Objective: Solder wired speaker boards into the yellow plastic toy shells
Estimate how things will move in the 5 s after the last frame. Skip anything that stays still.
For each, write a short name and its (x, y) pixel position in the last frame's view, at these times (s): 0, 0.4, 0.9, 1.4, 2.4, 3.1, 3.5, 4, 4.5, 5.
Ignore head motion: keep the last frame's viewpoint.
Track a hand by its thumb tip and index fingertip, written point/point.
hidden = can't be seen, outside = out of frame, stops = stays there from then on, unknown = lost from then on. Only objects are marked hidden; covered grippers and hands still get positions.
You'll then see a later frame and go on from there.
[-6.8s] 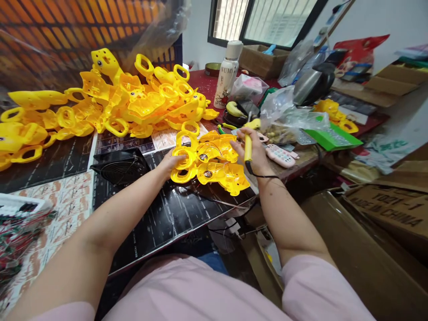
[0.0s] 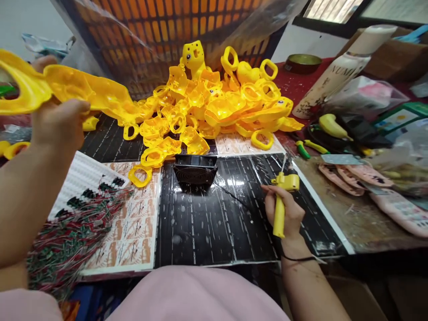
yellow soldering gun: (283, 194) (288, 204) (230, 242) (229, 237) (244, 232) (235, 239) (250, 235) (252, 241) (253, 253) (267, 256)
yellow toy shell half: hidden (164, 210) (188, 226) (192, 223) stops
wired speaker board: hidden hidden hidden hidden hidden (197, 234) (204, 237) (206, 238) (207, 248) (214, 250)
right hand: (268, 192)/(266, 187) (263, 208)/(269, 198) (207, 263)/(214, 242) (208, 241)/(212, 231) (218, 235)/(224, 233) (210, 251)/(213, 242) (216, 243)/(232, 228) (215, 249)/(233, 241) (215, 267)/(235, 245) (219, 254)/(250, 251)

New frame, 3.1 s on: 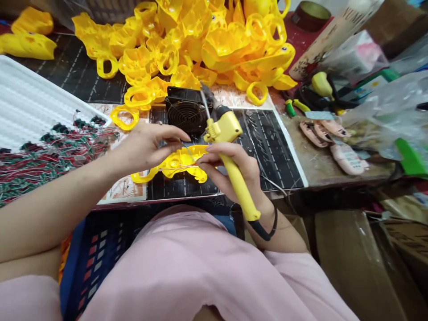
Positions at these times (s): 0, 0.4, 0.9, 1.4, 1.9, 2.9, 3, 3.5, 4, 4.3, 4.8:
yellow soldering gun: (227, 147) (241, 144) (243, 147) (244, 152) (256, 154) (252, 167) (253, 170) (257, 189) (241, 189) (237, 189) (253, 188)
wired speaker board: (189, 153) (196, 153) (198, 153) (199, 159) (206, 159) (183, 154) (180, 158) (193, 159) stops
left hand: (185, 148)/(187, 145) (199, 157)/(189, 157) (196, 140)/(188, 137) (201, 134)/(199, 130) (198, 157)/(209, 150) (192, 141)/(180, 146) (189, 153)/(184, 155) (191, 155)/(189, 158) (189, 159)/(188, 162) stops
right hand: (201, 165)/(206, 150) (208, 158)/(225, 139) (206, 164)/(225, 146) (206, 171)/(228, 149) (210, 165)/(242, 148) (225, 171)/(233, 167) (231, 176)/(235, 170) (241, 188)/(253, 168) (222, 186)/(233, 186) (219, 186)/(228, 188) (233, 184)/(244, 183)

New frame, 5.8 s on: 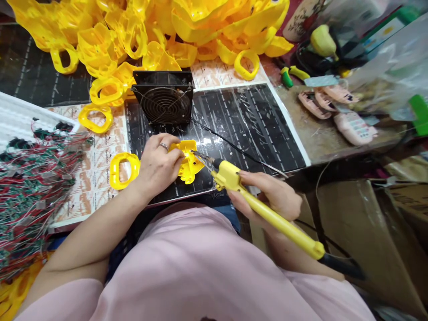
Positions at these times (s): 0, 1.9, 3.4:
yellow soldering gun: (247, 194) (209, 165) (291, 162)
yellow toy shell half: (167, 163) (162, 179) hidden
wired speaker board: (185, 158) hidden (241, 124)
left hand: (181, 154)/(181, 158) (188, 167)/(186, 162) outside
right hand: (229, 187)/(238, 175) (188, 181)/(191, 165) (255, 152)/(293, 133)

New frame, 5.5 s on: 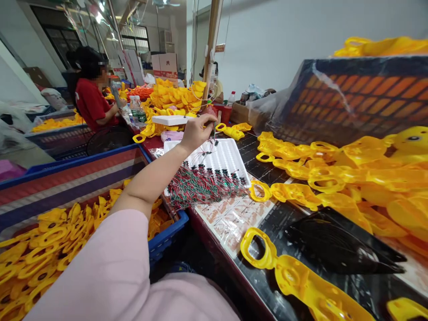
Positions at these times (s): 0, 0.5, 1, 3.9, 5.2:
wired speaker board: (211, 141) (204, 143) (224, 144) (230, 157) (226, 170)
left hand: (210, 126)/(215, 125) (216, 122)/(213, 130) (243, 127)/(229, 139) (232, 149)/(234, 149) (223, 170)/(223, 170)

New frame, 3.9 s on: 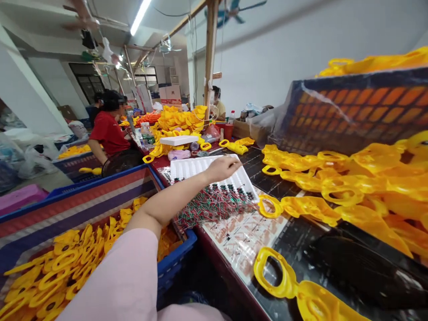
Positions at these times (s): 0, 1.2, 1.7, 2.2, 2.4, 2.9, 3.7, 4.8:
wired speaker board: (237, 174) (235, 187) (298, 244) outside outside outside outside outside
left hand: (238, 167)/(241, 167) (232, 188)/(232, 188) (294, 244)/(294, 244) outside outside outside outside/(378, 308) outside

